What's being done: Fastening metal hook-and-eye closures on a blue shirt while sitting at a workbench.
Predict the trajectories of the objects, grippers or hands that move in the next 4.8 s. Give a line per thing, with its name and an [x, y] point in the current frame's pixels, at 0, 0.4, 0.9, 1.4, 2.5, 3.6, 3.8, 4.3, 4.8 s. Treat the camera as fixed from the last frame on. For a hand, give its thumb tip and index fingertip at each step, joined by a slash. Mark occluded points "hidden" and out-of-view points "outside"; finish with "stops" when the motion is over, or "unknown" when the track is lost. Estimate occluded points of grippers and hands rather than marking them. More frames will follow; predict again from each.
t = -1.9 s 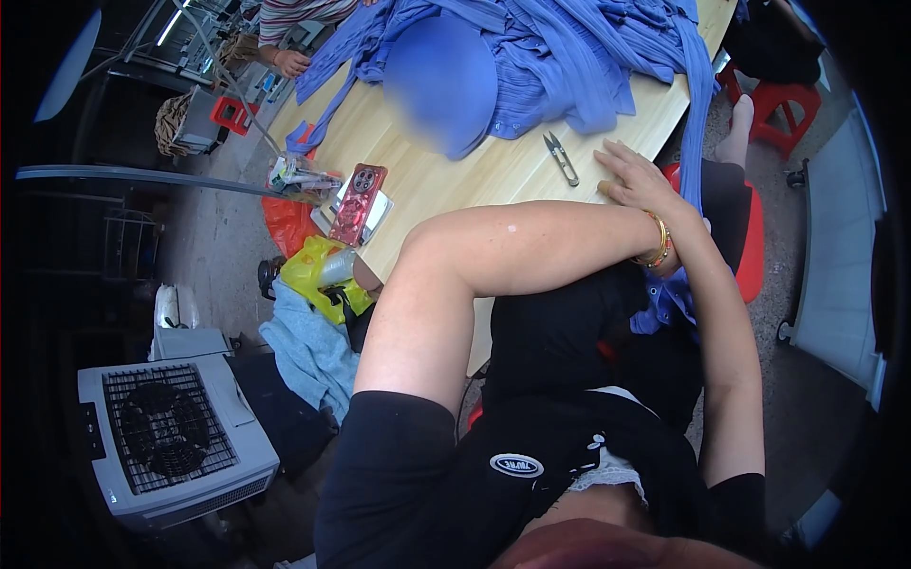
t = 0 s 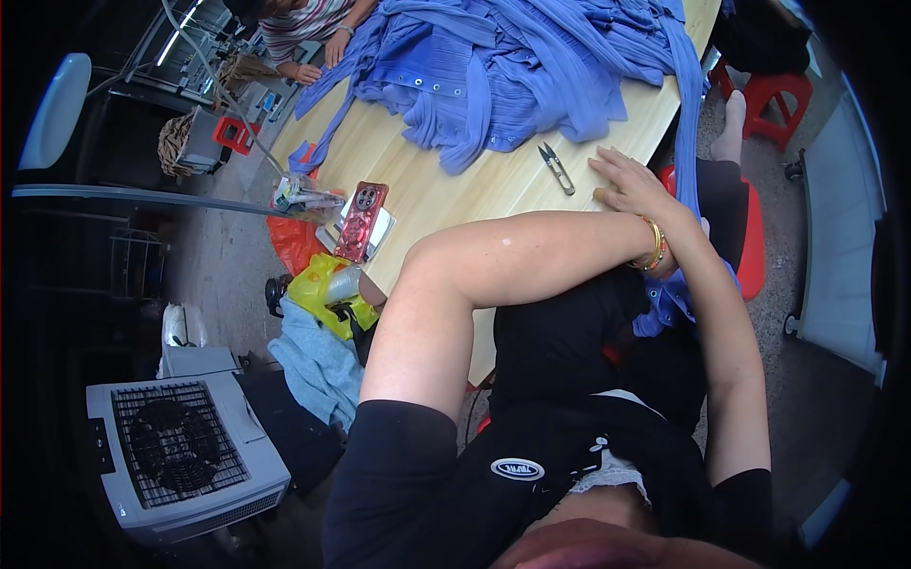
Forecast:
blue shirt with metal hooks: [669, 302] [668, 302] [679, 258] [690, 279] [693, 276] [692, 284] [691, 282] [692, 279] [704, 272]
left hand: [651, 267]/[657, 274] [649, 266]/[657, 274] [663, 193]/[686, 193] [669, 184]/[684, 178] [678, 207]/[672, 206] [696, 211]/[698, 201] [695, 210]/[695, 200] [697, 206]/[695, 199] [703, 190]/[705, 156]
right hand: [599, 194]/[593, 160] [599, 195]/[591, 161] [709, 138]/[699, 124] [688, 224]/[687, 208] [723, 223]/[715, 217] [716, 223]/[722, 205] [715, 225]/[721, 211] [715, 224]/[716, 207] [736, 225]/[726, 210]

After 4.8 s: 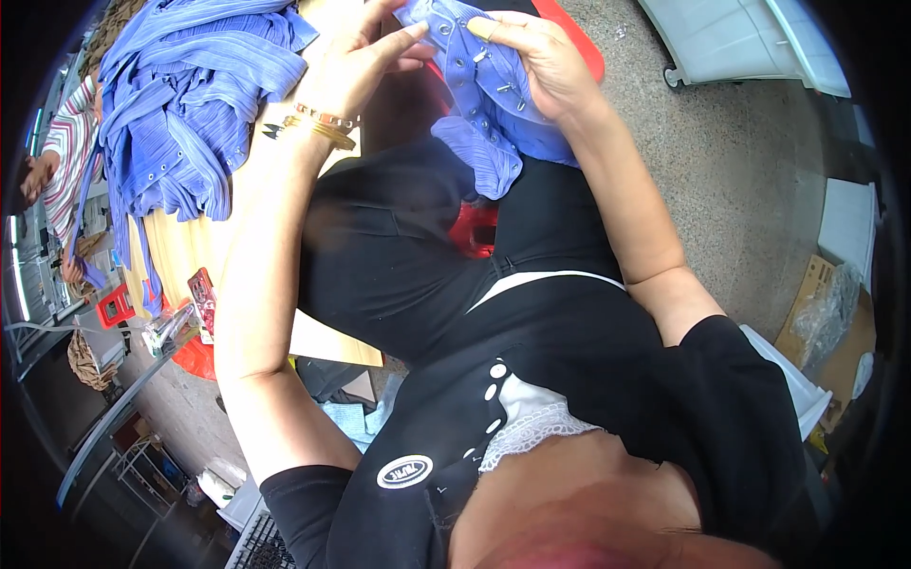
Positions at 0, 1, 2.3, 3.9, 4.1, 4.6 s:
left hand: [415, 26]/outside [484, 63]/[464, 63] [467, 49]/[454, 50] [458, 49]/[448, 50] stops
right hand: [485, 26]/[464, 21] [512, 21]/[497, 16] stops

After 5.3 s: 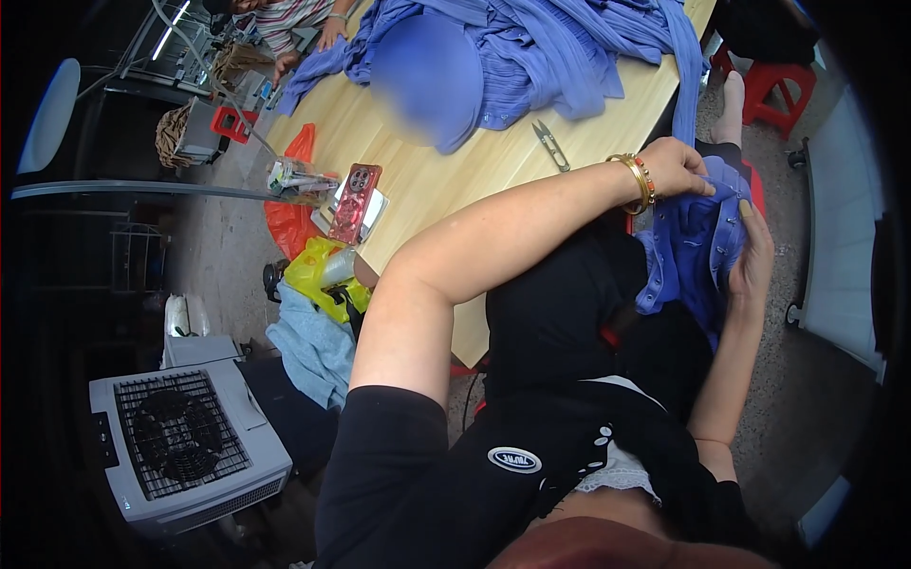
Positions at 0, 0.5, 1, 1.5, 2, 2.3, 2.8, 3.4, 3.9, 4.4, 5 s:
blue shirt with metal hooks: [693, 242] [685, 242] [681, 246] [688, 257] [691, 258] [690, 260] [692, 257] [705, 261] [717, 261] [713, 266] [716, 257]
left hand: [708, 196]/[699, 187] [684, 149]/[680, 150] [678, 152]/[675, 148] [700, 176]/[694, 168] [695, 167]/[698, 162] [696, 175]/[700, 167] [696, 188]/[705, 174] [701, 202]/[720, 190] [708, 208]/[734, 205] [701, 185]/[692, 193] [714, 179]/[716, 186]
right hand: [745, 208]/[738, 194] [731, 212]/[730, 196] [689, 208]/[688, 199] [715, 187]/[720, 194] [730, 193]/[735, 197] [730, 191]/[734, 198] [715, 187]/[707, 196] [740, 198]/[729, 200] [753, 203]/[746, 201] [752, 208]/[741, 199] [735, 203]/[725, 189]

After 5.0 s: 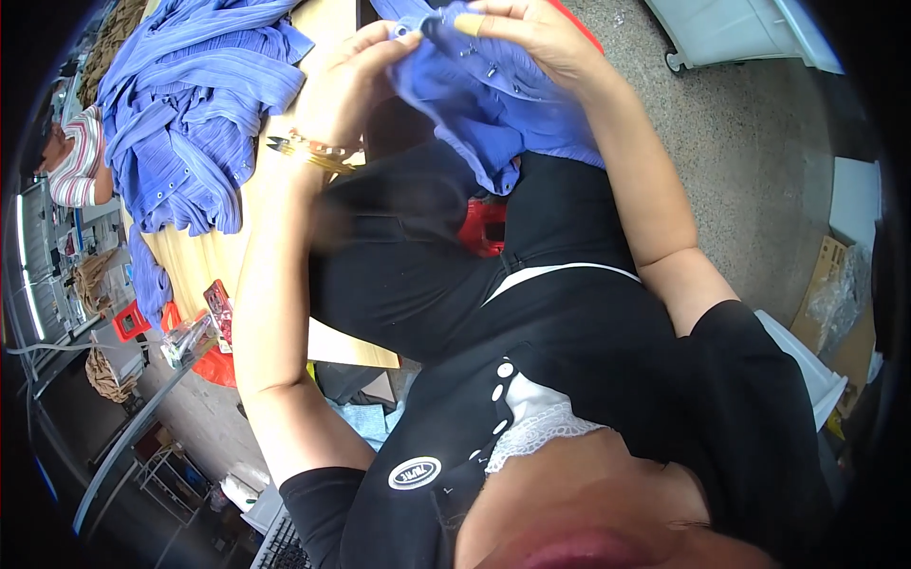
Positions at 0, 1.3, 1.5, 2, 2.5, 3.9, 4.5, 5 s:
blue shirt with metal hooks: [495, 94] [474, 96] [472, 98] [474, 100] [481, 105] [473, 99] [480, 85] [469, 106]
left hand: [413, 33]/[426, 35] [381, 29]/[381, 21] [388, 33]/[381, 21] [395, 32]/[388, 20] [404, 34]/[394, 14] [385, 39]/[387, 5] [386, 44]/[388, 29] [361, 44]/[367, 38]
right hand: [463, 28]/[444, 25] [416, 5]/[428, 15] [411, 10]/[434, 18] [411, 3]/[427, 6] [417, 8]/[437, 13] [413, 8]/[406, 18] outside [455, 82]/[457, 75]

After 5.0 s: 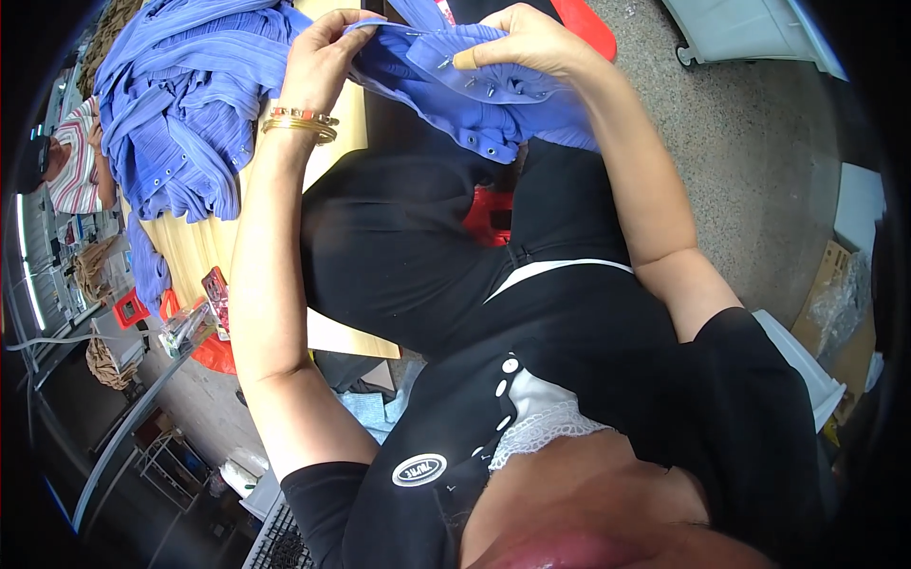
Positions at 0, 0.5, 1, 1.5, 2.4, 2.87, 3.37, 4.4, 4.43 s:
blue shirt with metal hooks: [477, 91] [472, 82] [476, 78] [485, 78] [486, 80] [484, 81] [488, 69] [466, 83] [466, 81]
left hand: [366, 26]/[373, 20] [374, 42]/[367, 49] [390, 30]/[393, 26] [410, 25]/[407, 11] [420, 25]/[417, 7] [425, 30]/[433, 7] [398, 36]/[400, 14] [370, 36]/[378, 41] [372, 35]/[380, 40]
right hand: [463, 66]/[466, 59] [475, 1]/outside [471, 7]/outside [454, 12]/outside [432, 7]/[448, 12] outside/[444, 1] outside [475, 29]/[461, 18] [475, 27]/[462, 17]

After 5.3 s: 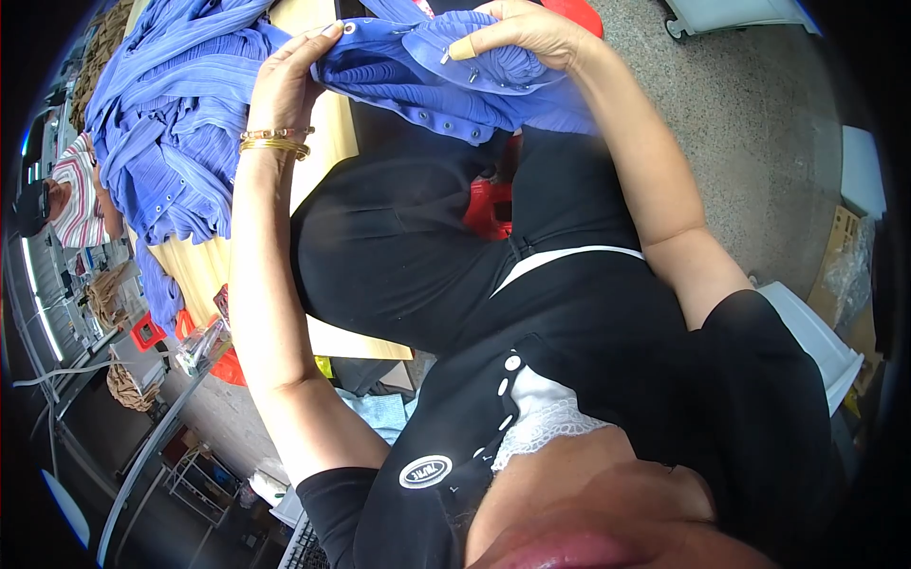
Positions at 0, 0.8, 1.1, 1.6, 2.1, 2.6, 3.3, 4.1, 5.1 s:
blue shirt with metal hooks: [453, 77] [458, 78] [449, 62] [447, 61] [473, 64] [477, 71] [479, 74] [492, 92] [535, 103]
left hand: [328, 32]/[342, 28] [384, 18]/[373, 4] [363, 18]/[358, 7] [352, 16]/[347, 5] [388, 38]/outside [413, 35]/[421, 8] [416, 47]/[423, 32] [450, 60]/[446, 54] [501, 81]/[513, 68]
right hand: [456, 57]/[437, 32] [412, 4]/outside [403, 1]/[396, 2] outside outside outside outside/[434, 6] [463, 13]/[443, 18] [290, 152]/[306, 120]

